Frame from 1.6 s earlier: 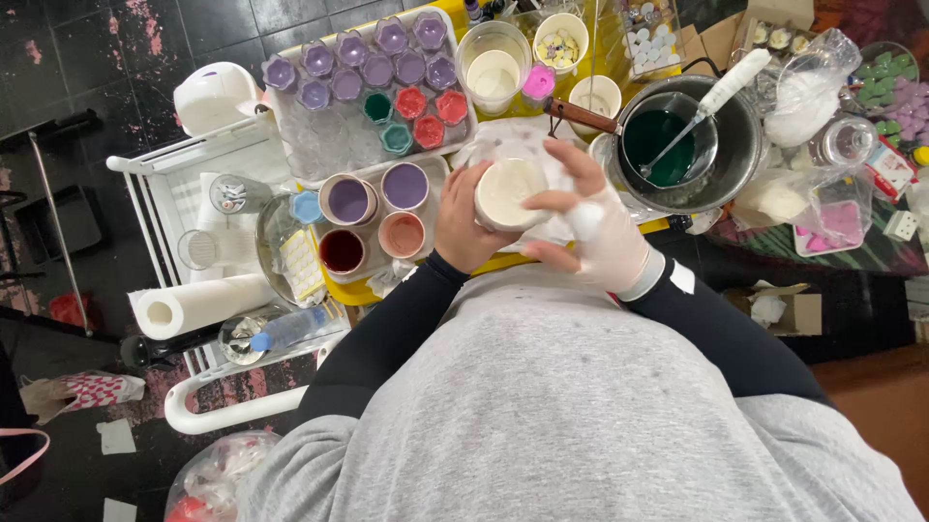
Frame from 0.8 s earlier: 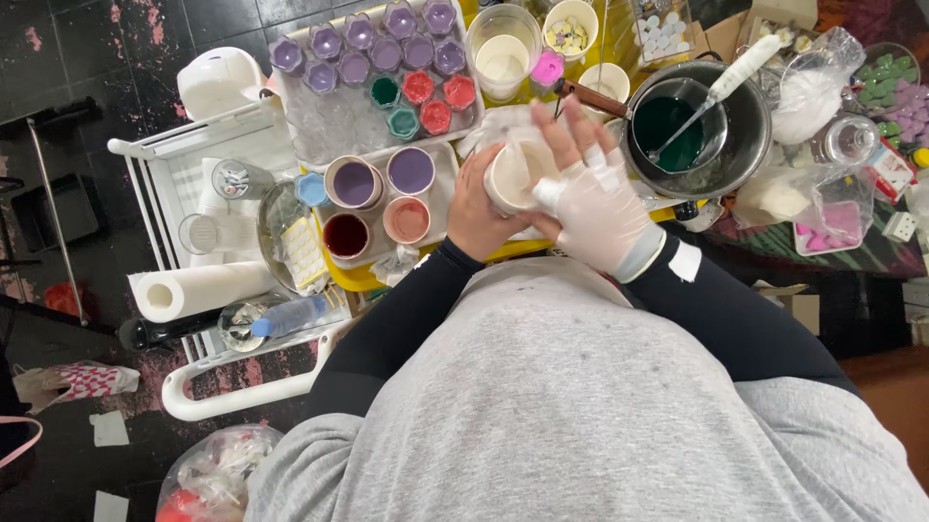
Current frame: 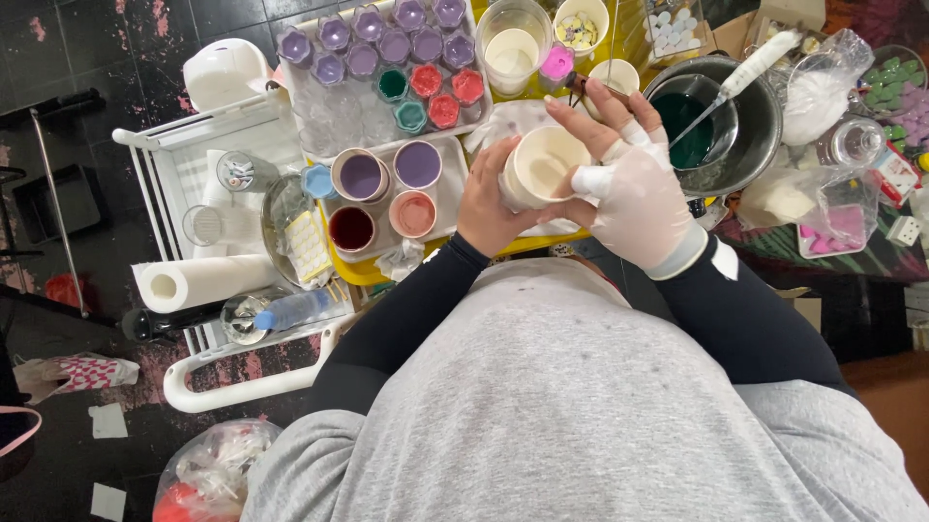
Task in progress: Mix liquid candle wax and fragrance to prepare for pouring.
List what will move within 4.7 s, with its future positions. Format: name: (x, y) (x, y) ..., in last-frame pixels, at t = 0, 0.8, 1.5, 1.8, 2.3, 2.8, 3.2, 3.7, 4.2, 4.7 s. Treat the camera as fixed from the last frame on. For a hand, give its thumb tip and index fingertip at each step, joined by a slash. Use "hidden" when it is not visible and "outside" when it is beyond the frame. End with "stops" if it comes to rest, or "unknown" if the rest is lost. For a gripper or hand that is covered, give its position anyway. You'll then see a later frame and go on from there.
stack of white paper cups in plastic sleeve: (523, 186) (458, 146) (486, 202) (510, 209) (503, 227) (454, 233) (517, 277) (577, 262) (627, 264) (655, 252)
white paper cup: (549, 165) (585, 194) (509, 175) stops
left hand: (553, 210)/(512, 138) (496, 185)/(424, 120) (496, 226)/(447, 169) (480, 240)/(457, 120) (393, 117)/(436, 102) (216, 150)/(256, 137) (447, 155)/(489, 182) (651, 103)/(688, 85) (624, 266)/(665, 190) (594, 312)/(640, 224)
right hand: (551, 217)/(570, 188) (572, 229)/(590, 215) (575, 258)/(552, 146) (535, 284)/(528, 196) (525, 277)/(509, 195) (508, 284)/(494, 207) (568, 321)/(512, 220) (632, 249)/(605, 225) (696, 204)/(684, 196) (816, 181)/(764, 183)

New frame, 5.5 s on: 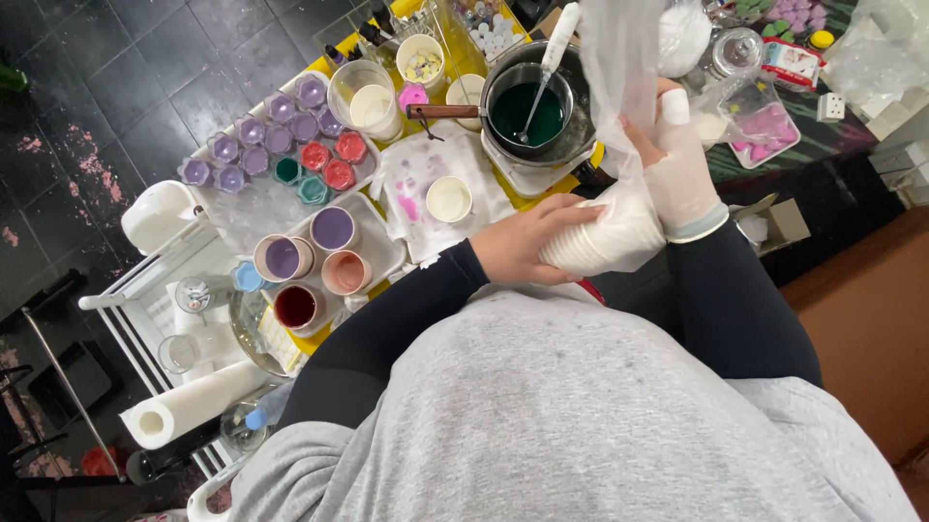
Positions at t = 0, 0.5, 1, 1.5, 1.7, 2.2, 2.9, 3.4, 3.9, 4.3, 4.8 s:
stack of white paper cups in plastic sleeve: (602, 236) (586, 214) (572, 216) (579, 216) (589, 220) (576, 241) (594, 226) (618, 221) (655, 186) (687, 175) (701, 136)
left hand: (572, 280)/(599, 209) (587, 251)/(574, 154) (577, 230)/(581, 174) (584, 240)/(580, 158) (592, 250)/(584, 166) (595, 251)/(591, 171) (590, 257)/(605, 179) (615, 261)/(623, 180) (659, 219)/(677, 149) (680, 212)/(738, 132) (678, 172)/(703, 95)
right hand: (622, 121)/(634, 89) (645, 122)/(631, 119) (639, 191)/(620, 92) (648, 147)/(642, 155) (703, 131)/(675, 135) (615, 171)/(609, 157) (675, 253)/(666, 252) (659, 190)/(684, 169) (671, 196)/(685, 175) (710, 176)/(728, 124) (703, 160)/(705, 148)

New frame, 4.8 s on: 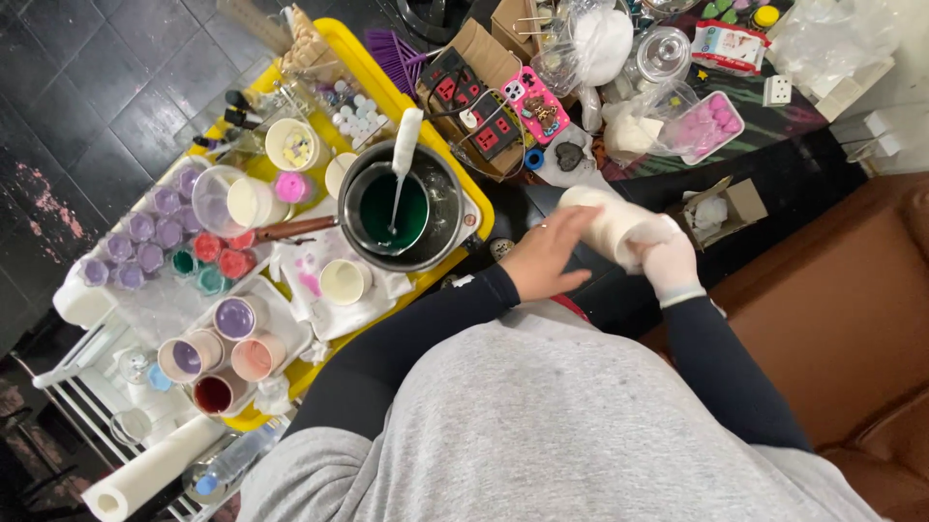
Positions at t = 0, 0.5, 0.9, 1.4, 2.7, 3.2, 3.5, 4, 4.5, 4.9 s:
stack of white paper cups in plastic sleeve: (614, 228) (577, 176) (584, 169) (587, 161) hidden hidden hidden hidden hidden hidden
small steel saucepan with wooden handle: (390, 207) (390, 207) (390, 207) (390, 207) (390, 207) (390, 207) (390, 207) (437, 186) (415, 185) (396, 174)
metal stirrer with white wrapped handle: (401, 171) (401, 171) (401, 171) (401, 171) (401, 171) (401, 171) (466, 134) (432, 180) (401, 180) (399, 184)
left hand: (584, 277)/(599, 210) (528, 306)/(530, 257) (520, 323)/(523, 280) (507, 326)/(512, 285) (428, 257)/(381, 201) (428, 249)/(370, 196) (390, 229)/(348, 187) (377, 211)/(353, 198) (358, 215)/(348, 214) (333, 220)/(323, 223)
right hand: (626, 237)/(628, 224) (571, 180)/(571, 171) (582, 166)/(587, 158) (582, 158)/(597, 153) (647, 69)/(641, 55) (565, 54)/outside (516, 81)/(514, 29) (477, 138)/(468, 94) (450, 169)/(462, 144) (474, 156)/(488, 133)

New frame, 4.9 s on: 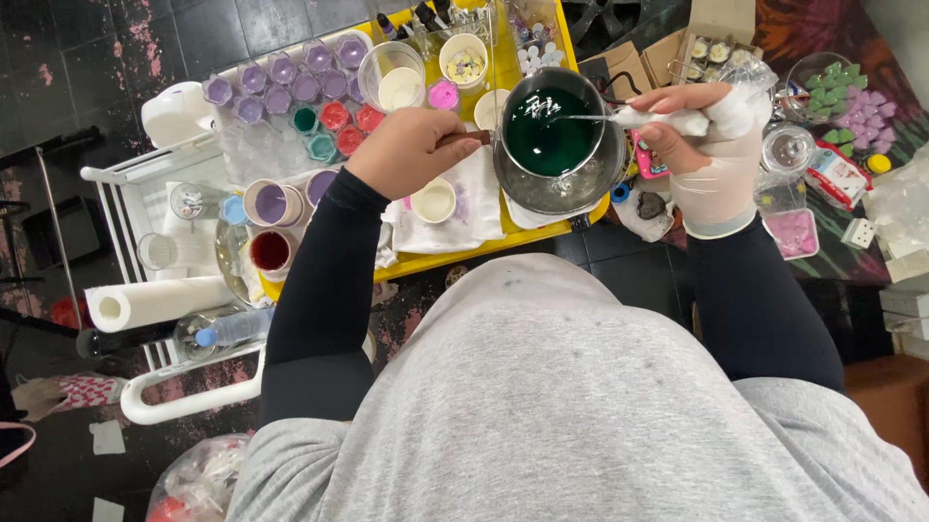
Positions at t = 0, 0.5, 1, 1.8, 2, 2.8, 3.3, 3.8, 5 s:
small steel saucepan with wooden handle: (552, 125) (550, 143) (549, 147) (515, 145) (483, 138) (522, 131) (498, 136) (447, 145) (441, 167)
metal stirrer with white wrapped handle: (617, 117) (627, 111) (622, 120) (618, 125) (594, 123) (608, 98) (606, 109) (544, 123) (527, 164)
left hand: (474, 147)/(457, 148) (469, 151)/(449, 157) (466, 154)/(452, 159) (450, 142)/(440, 142) (427, 137)/(418, 136) (464, 130)/(453, 128) (438, 140)/(429, 141) (391, 154)/(383, 146) (396, 169)/(397, 159)
right hand: (644, 130)/(665, 114) (661, 126)/(674, 112) (654, 136)/(665, 122) (649, 130)/(658, 121) (621, 130)/(630, 119) (641, 105)/(652, 98) (640, 114)/(651, 102) (571, 137)/(579, 122) (542, 192)/(549, 183)

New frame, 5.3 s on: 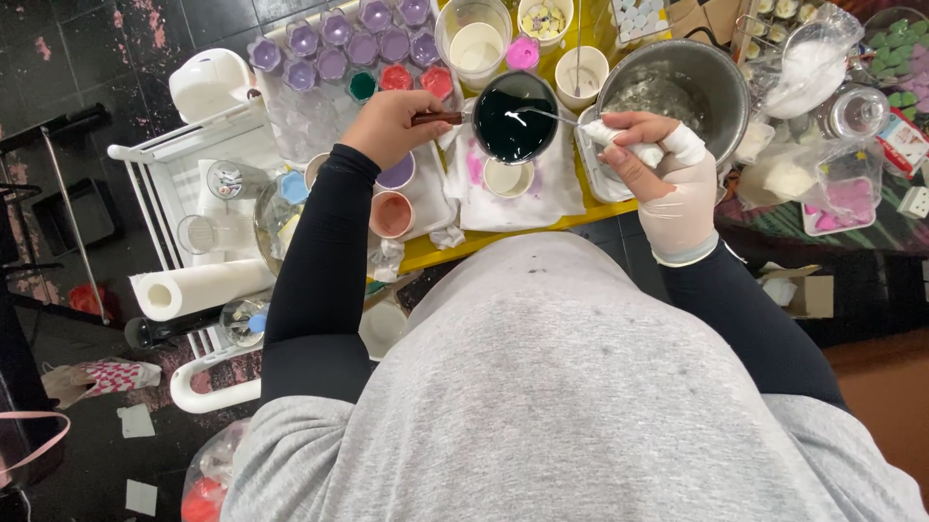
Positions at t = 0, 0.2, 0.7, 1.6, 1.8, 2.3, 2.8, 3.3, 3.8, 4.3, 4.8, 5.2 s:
metal stirrer with white wrapped handle: (584, 126) (580, 131) (564, 145) (561, 140) (558, 142) (554, 147) (547, 151) (542, 157) (538, 167) (542, 174) (545, 177) (540, 193)
left hand: (443, 129)/(443, 117) (444, 129)/(441, 117) (438, 133)/(431, 122) (433, 140)/(428, 127) (432, 141)/(427, 126) (432, 142)/(428, 124) (428, 146)/(420, 129) (421, 151)/(420, 134) (419, 161)/(416, 143) (426, 162)/(421, 142) (435, 162)/(429, 144) (439, 163)/(433, 148)
right hand: (613, 152)/(621, 141) (603, 161)/(612, 150) (585, 177)/(594, 166) (580, 180)/(587, 169) (575, 183)/(576, 166) (567, 191)/(568, 161) (559, 196)/(558, 162) (549, 202)/(550, 169) (542, 206)/(541, 183) (545, 213)/(540, 192) (552, 215)/(546, 199) (552, 232)/(539, 217)

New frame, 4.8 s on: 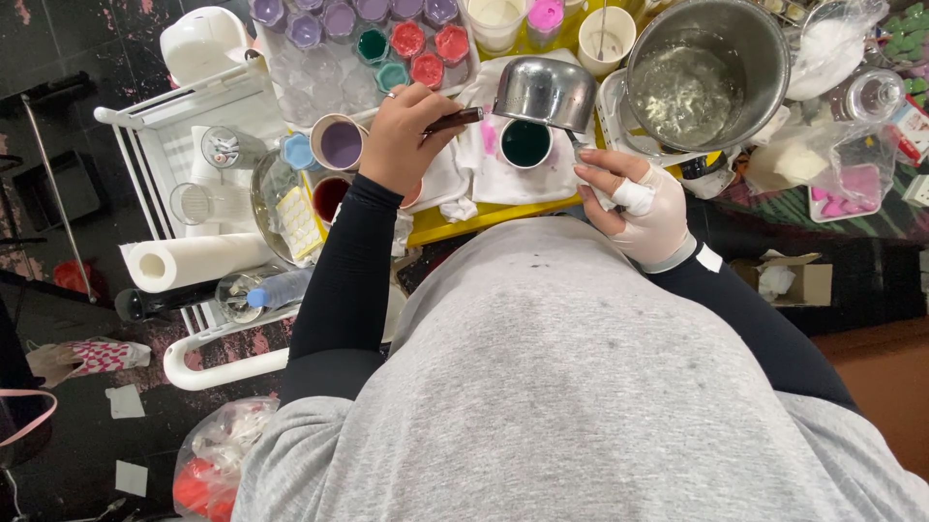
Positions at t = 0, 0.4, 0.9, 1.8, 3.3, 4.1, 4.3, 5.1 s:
small steel saucepan with wooden handle: (544, 94) (546, 99) (545, 103) (544, 102) (541, 76) (541, 80) (541, 83) (550, 87)
metal stirrer with white wrapped handle: (578, 146) (572, 164) (572, 172) (576, 163) (599, 134) (594, 133) (593, 141) (584, 168)
right hand: (582, 187)/(578, 169) (581, 205)/(570, 188) (579, 214)/(577, 202) (586, 200)/(578, 186) (600, 151)/(605, 139) (593, 156)/(595, 143) (593, 168)/(593, 158) (593, 191)/(590, 181)

